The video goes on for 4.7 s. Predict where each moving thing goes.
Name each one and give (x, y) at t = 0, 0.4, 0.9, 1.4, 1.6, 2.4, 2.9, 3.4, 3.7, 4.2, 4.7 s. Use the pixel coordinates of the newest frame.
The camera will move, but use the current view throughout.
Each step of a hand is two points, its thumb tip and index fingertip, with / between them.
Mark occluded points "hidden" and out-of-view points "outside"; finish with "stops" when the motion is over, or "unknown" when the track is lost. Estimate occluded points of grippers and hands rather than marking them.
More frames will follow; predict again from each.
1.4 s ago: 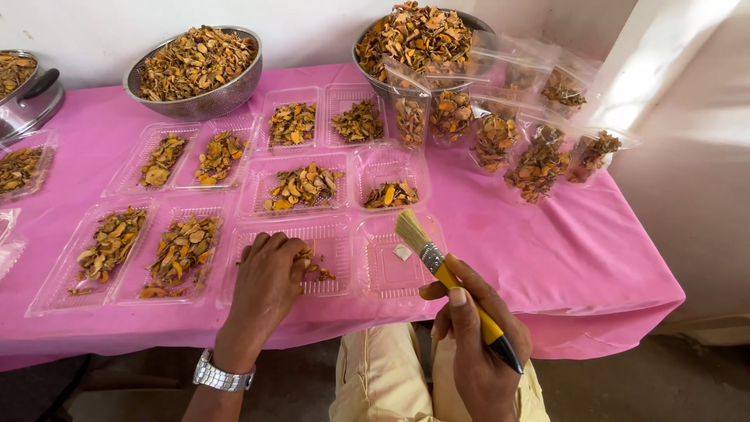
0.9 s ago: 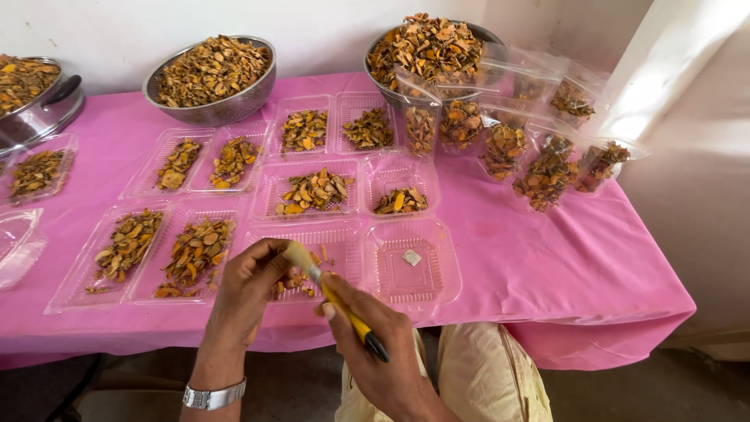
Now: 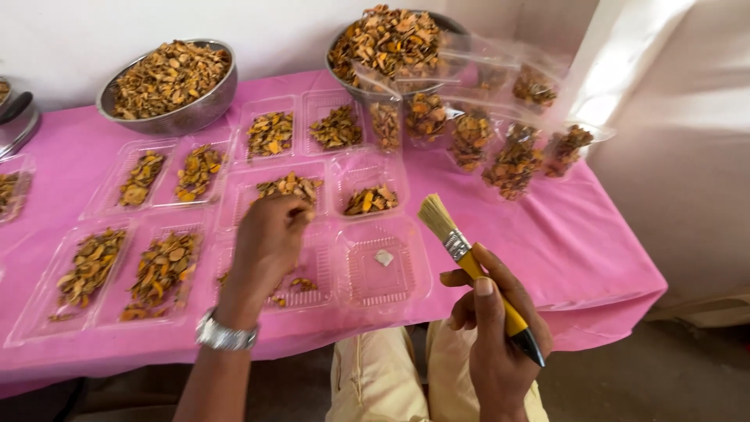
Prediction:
paintbrush with yellow and black handle: (479, 277) (456, 286) (418, 297) (295, 308) (290, 313) (475, 275) (449, 291) (342, 303) (302, 311) (445, 272) (448, 284)
thin dried turmeric slice: hidden hidden (260, 257) (251, 270) (242, 273) hidden hidden hidden hidden hidden hidden
broad pale orange turmeric slice: hidden hidden hidden hidden hidden hidden hidden (249, 259) (251, 259) (352, 203) (356, 205)
left hand: (311, 217)/(314, 224) (243, 287)/(223, 265) (260, 267)/(263, 269) (257, 281)/(267, 269) (250, 284)/(256, 266) (321, 215)/(330, 207) (243, 286)/(245, 261) (247, 253)/(253, 247) (251, 250)/(258, 247) (346, 194)/(342, 213) (244, 293)/(231, 269)
right hand: (485, 282)/(478, 249) (461, 289)/(453, 257) (418, 304)/(411, 271) (287, 321)/(286, 284) (291, 323)/(288, 287) (476, 279)/(471, 248) (453, 294)/(445, 262) (338, 317)/(336, 278) (295, 318)/(290, 288) (445, 279)/(442, 245) (451, 287)/(448, 253)

